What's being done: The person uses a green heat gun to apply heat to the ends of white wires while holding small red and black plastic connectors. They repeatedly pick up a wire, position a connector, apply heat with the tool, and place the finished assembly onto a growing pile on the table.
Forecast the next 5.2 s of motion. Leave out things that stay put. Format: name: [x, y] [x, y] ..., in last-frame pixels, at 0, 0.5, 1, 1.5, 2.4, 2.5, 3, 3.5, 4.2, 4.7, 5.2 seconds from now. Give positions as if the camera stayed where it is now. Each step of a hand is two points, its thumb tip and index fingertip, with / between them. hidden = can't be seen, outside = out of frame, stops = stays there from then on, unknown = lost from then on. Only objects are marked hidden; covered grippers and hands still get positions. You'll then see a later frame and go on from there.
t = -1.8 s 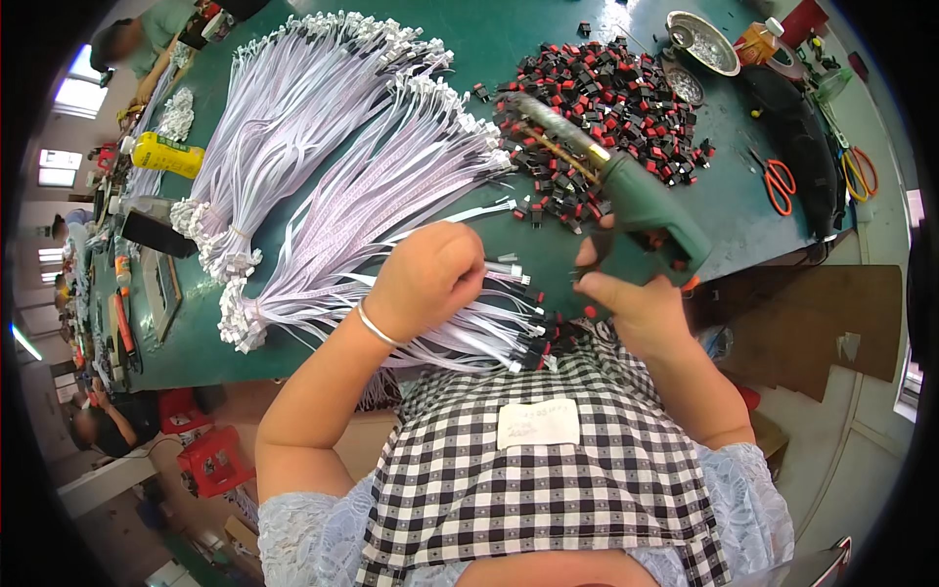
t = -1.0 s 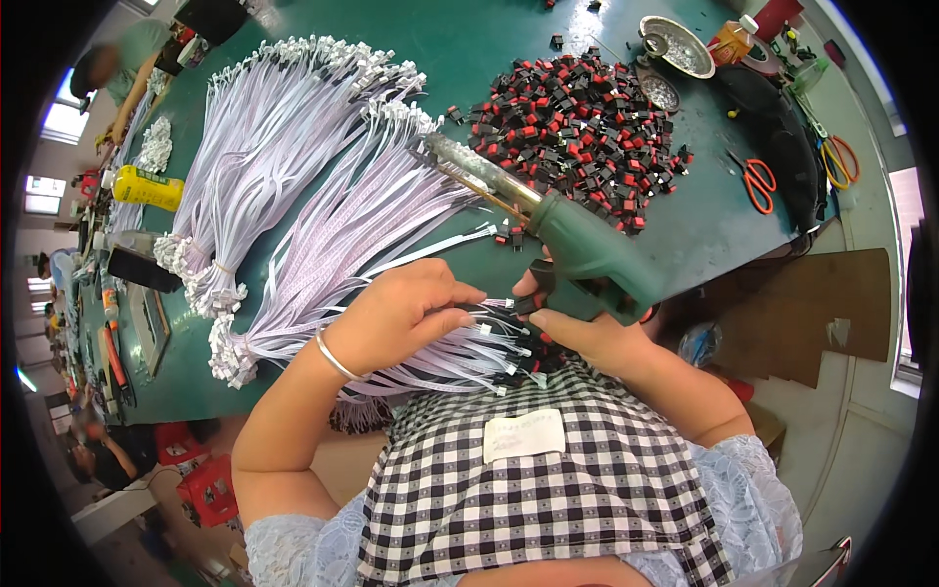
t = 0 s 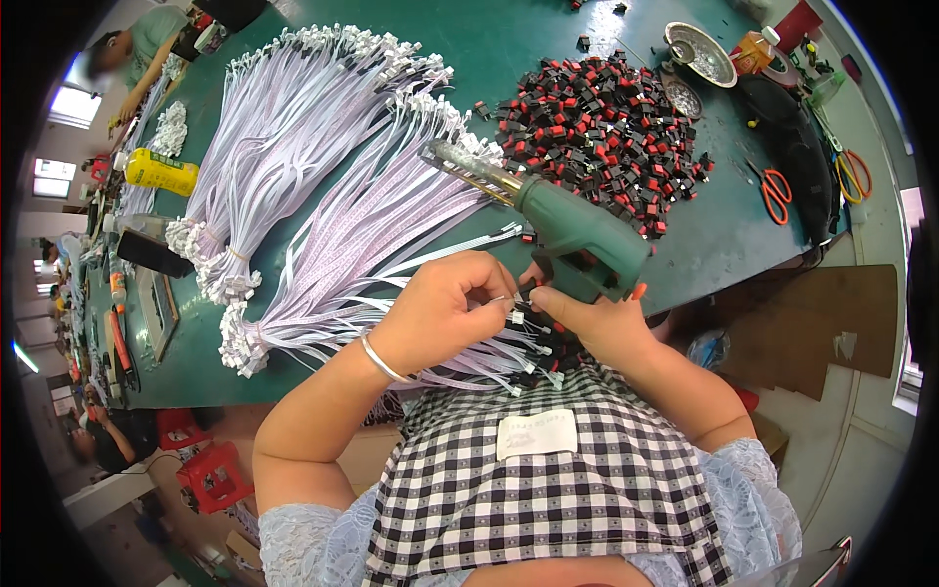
green soldering heat gun: [555, 214] [664, 329] [642, 363] [636, 363] [552, 184] [565, 181] [558, 191] [547, 205] [554, 228] [554, 225] [650, 376]
white ribbon wire with plug: [477, 302] [471, 278] [470, 270] [471, 268] [474, 298] [470, 292] [468, 300] [486, 309] [478, 299] [481, 292] [481, 277]
red and black switch connector: [528, 292] [519, 264] [520, 255] [521, 253] [524, 283] [526, 276] [520, 289] [526, 305] [529, 289] [530, 282] [531, 263]
left hand: [501, 308]/[499, 307] [503, 283]/[492, 287] [500, 275]/[494, 278] [501, 272]/[495, 276] [489, 300]/[489, 277] [487, 296]/[482, 273] [491, 305]/[489, 293] [496, 305]/[502, 291] [505, 308]/[499, 306] [505, 302]/[503, 301] [506, 287]/[501, 289]
right hand: [536, 296]/[536, 271] [619, 337]/[619, 302] [615, 371]/[620, 341] [607, 380]/[607, 361] [532, 273]/[537, 258] [535, 270]/[540, 255] [529, 287]/[534, 280] [533, 279]/[535, 270] [536, 296]/[534, 265] [536, 295]/[543, 256] [620, 381]/[622, 368]

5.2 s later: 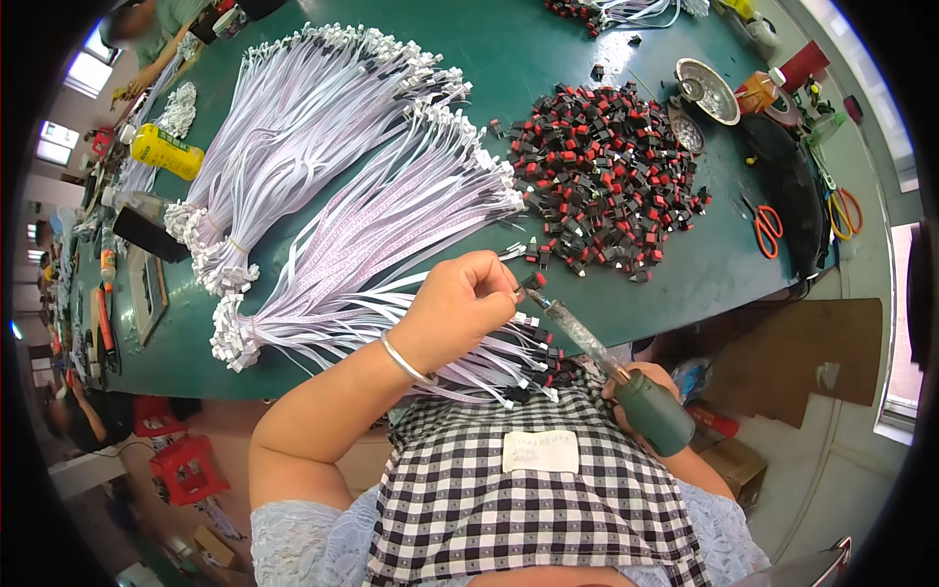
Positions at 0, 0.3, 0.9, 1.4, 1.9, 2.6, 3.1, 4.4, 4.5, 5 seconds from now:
green soldering heat gun: [638, 396] [633, 390] [643, 390] [554, 231] [559, 230] [650, 351] [628, 387] [565, 224] [565, 228] [576, 238]
white ribbon wire with plug: [484, 291] [482, 290] [481, 288] [479, 307] [479, 308] [475, 296] [475, 288] [474, 323] [474, 322] [513, 326]
red and black switch connector: [534, 280] [534, 281] [534, 281] [526, 303] [528, 305] [524, 288] [525, 279] [534, 312] [535, 314] [541, 323]
left hand: [508, 301]/[503, 303] [506, 301]/[503, 301] [507, 300]/[504, 300] [500, 318]/[499, 316] [496, 321]/[500, 317] [502, 306]/[497, 304] [508, 296]/[500, 298] [496, 325]/[491, 308] [493, 331]/[490, 317] [511, 326]/[507, 318]
right hand: [610, 400]/[612, 387] [604, 393]/[609, 384] [616, 394]/[615, 372] [536, 310]/[545, 275] [536, 311]/[542, 290] [610, 361]/[609, 328] [630, 368]/[614, 391] [543, 313]/[544, 292] [544, 316]/[544, 295] [546, 325]/[547, 307]

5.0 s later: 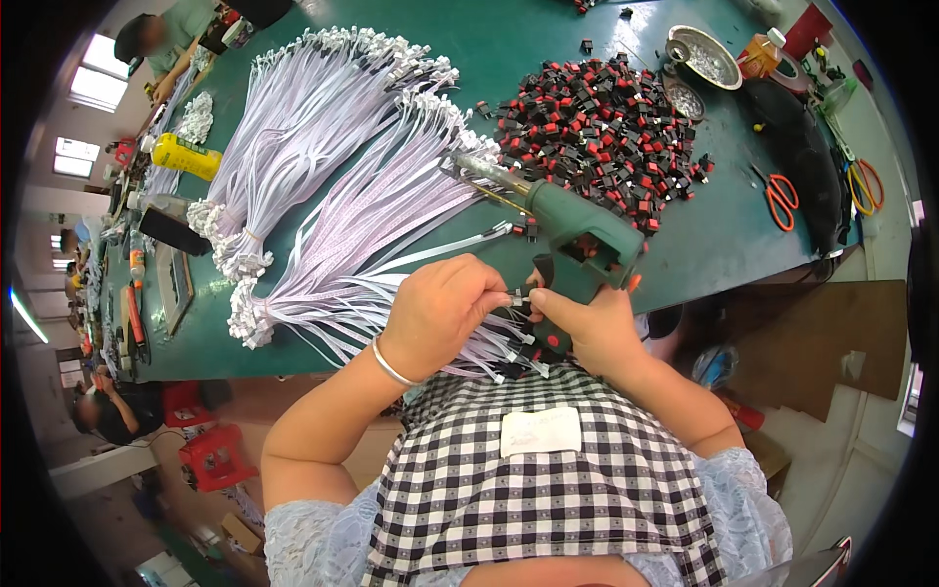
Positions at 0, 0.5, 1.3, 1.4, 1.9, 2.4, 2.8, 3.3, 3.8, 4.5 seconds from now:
green soldering heat gun: [560, 210] [552, 217] [626, 197] [654, 175] [629, 224] [584, 212] [554, 205] [542, 205] [541, 207] [634, 370]
white ribbon wire with plug: [499, 299] [499, 300] [494, 321] hidden hidden hidden hidden hidden hidden hidden
red and black switch connector: [528, 296] [517, 296] [522, 326] [522, 326] hidden hidden hidden hidden hidden hidden
white ribbon wire with plug: [440, 249] [440, 249] [440, 249] [440, 249] [468, 283] [470, 298] [463, 293] [463, 287] [471, 283] [467, 263]
red and black switch connector: hidden hidden hidden hidden [564, 293] [535, 283] [520, 284] [515, 282] [515, 277] [514, 253]
left hand: [498, 299]/[492, 291] [501, 301]/[493, 294] [498, 328]/[496, 311] [491, 275]/[487, 254] [474, 293]/[478, 278] [488, 304]/[489, 297] [489, 298]/[490, 294] [492, 298]/[489, 298] [493, 296]/[491, 294] [498, 273]/[489, 275]
right hand: [532, 298]/[535, 281] [540, 294]/[537, 279] [654, 213]/[652, 186] [673, 195]/[674, 169] [578, 304]/[591, 243] [549, 289]/[557, 236] [532, 277]/[535, 256] [525, 275]/[530, 263] [528, 272]/[535, 244] [607, 379]/[615, 342]

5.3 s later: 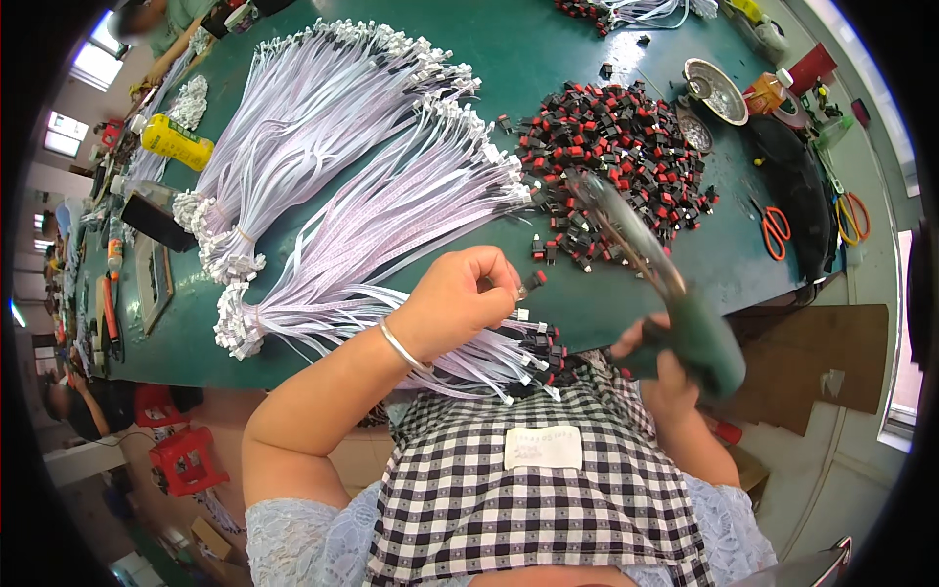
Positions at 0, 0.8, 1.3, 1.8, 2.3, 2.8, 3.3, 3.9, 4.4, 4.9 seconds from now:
green soldering heat gun: [693, 323] [583, 213] [583, 266] [552, 295] [542, 259] [551, 250] [538, 275] [561, 264] [578, 288] [576, 229]
white ribbon wire with plug: [486, 285] [481, 301] [483, 319] [463, 327] [449, 309] [460, 303] [449, 320] [453, 314] [479, 342] [473, 306]
red and black switch connector: [536, 279] [535, 293] [532, 313] [514, 319] [510, 303] [518, 297] [507, 313] [517, 311] [527, 315] [534, 298]
left hand: [509, 299]/[505, 299] [491, 307]/[492, 269] [484, 317]/[503, 304] [477, 320]/[490, 305] [480, 311]/[487, 286] [474, 310]/[474, 289] [485, 324]/[487, 308] [479, 312]/[483, 301] [487, 320]/[500, 313] [491, 311]/[490, 294]
right hand: [658, 348]/[651, 318] [542, 298]/[549, 281] [532, 338]/[534, 302] [519, 343]/[515, 302] [519, 313]/[515, 282] [524, 314]/[520, 277] [525, 326]/[519, 286] [521, 325]/[525, 285] [538, 327]/[532, 296] [535, 303]/[541, 278]

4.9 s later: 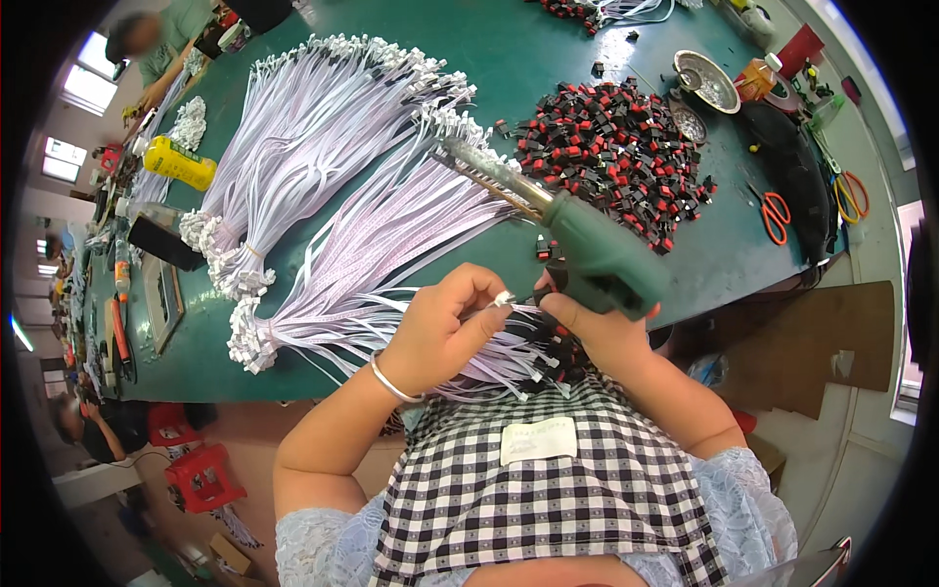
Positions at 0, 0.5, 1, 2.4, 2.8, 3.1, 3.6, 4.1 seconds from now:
green soldering heat gun: [578, 227] [559, 222] [552, 222] [643, 374] [676, 361] [580, 240] [590, 233] [576, 257]
white ribbon wire with plug: [483, 308] [489, 306] [492, 302] [495, 273] [499, 279] [499, 305] [488, 310] [489, 312]
red and black switch connector: [541, 296] [540, 290] [536, 290] [539, 257] [540, 263] [544, 294] [550, 303] [542, 311]
left hand: [501, 312]/[499, 296] [507, 307]/[503, 304] [513, 304]/[508, 303] [512, 277]/[506, 277] [512, 282]/[505, 282] [512, 307]/[508, 303] [499, 323]/[498, 304] [510, 320]/[510, 309]
right hand: [543, 301]/[547, 277] [543, 288]/[546, 272] [538, 290]/[542, 274] [623, 375]/[627, 358] [631, 366]/[637, 330] [555, 309]/[567, 260] [555, 309]/[557, 288] [539, 329]/[546, 294]

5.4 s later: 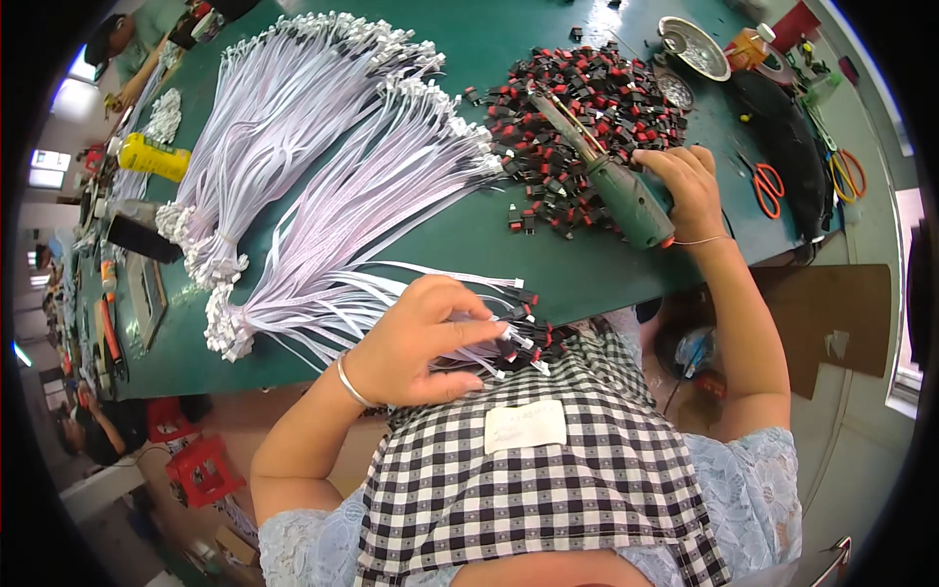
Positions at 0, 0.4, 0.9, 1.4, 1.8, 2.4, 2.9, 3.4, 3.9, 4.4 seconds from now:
green soldering heat gun: [616, 188] [740, 144] [720, 169] [592, 195] [584, 195] [563, 172] [557, 174] [648, 352] [636, 352] [691, 291]
white ribbon wire with plug: hidden [425, 165] [476, 211] [479, 272] [481, 284] [473, 277] [476, 274] [469, 249] stops
red and black switch connector: hidden [702, 161] [642, 242] [542, 273] [534, 278] [522, 264] [517, 266] [512, 235] [511, 234] [514, 242]
left hand: [479, 383]/[500, 330] [432, 201]/[443, 187] [443, 224]/[457, 204] [490, 283]/[489, 268] [492, 299]/[494, 289] [496, 288]/[492, 284] [500, 278]/[490, 280] [494, 248]/[483, 256] [496, 252]/[483, 258] [496, 255]/[483, 261]
right hand: [659, 180]/[639, 155] [717, 174]/[728, 144] [662, 241]/[677, 186] [552, 289]/[564, 210] [544, 289]/[552, 215] [530, 263]/[539, 211] [527, 257]/[529, 239] [620, 357]/[613, 340] [605, 363]/[609, 337] [644, 301]/[632, 269]

